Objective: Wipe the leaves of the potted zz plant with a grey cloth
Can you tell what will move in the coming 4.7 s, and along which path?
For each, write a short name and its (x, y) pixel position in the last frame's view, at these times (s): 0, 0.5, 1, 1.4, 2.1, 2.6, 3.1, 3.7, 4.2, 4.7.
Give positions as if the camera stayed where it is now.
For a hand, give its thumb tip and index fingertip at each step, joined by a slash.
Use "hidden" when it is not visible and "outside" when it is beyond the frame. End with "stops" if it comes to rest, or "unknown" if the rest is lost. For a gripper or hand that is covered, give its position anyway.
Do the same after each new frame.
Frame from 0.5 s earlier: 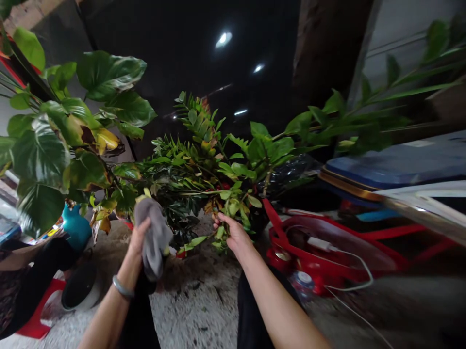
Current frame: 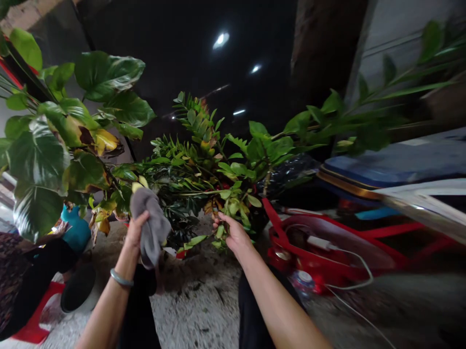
grey cloth: (150, 226) (160, 216) (167, 193) (179, 222) (178, 198) (165, 205) (164, 206) (142, 218) (138, 222) (152, 214)
left hand: (152, 215)/(151, 212) (164, 214)/(160, 208) (168, 189)/(164, 183) (179, 217)/(177, 208) (179, 194)/(177, 189) (167, 195)/(165, 194) (166, 200)/(162, 193) (144, 213)/(140, 209) (139, 213)/(135, 210) (156, 213)/(152, 208)

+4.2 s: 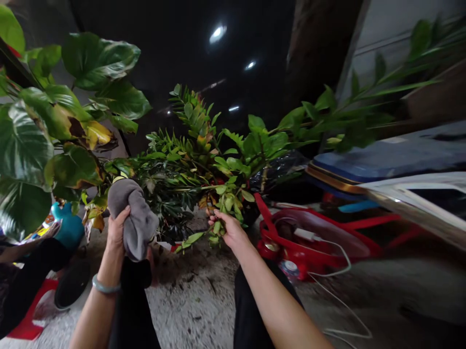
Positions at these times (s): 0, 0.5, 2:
grey cloth: (133, 217) (148, 210) (133, 210)
left hand: (134, 208)/(130, 205) (152, 208)/(147, 203) (134, 207)/(129, 202)

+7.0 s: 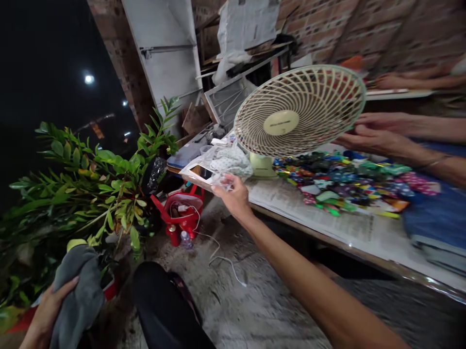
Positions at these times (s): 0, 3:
grey cloth: (77, 294) (61, 307)
left hand: (80, 273)/(78, 272) (58, 289)/(58, 286)

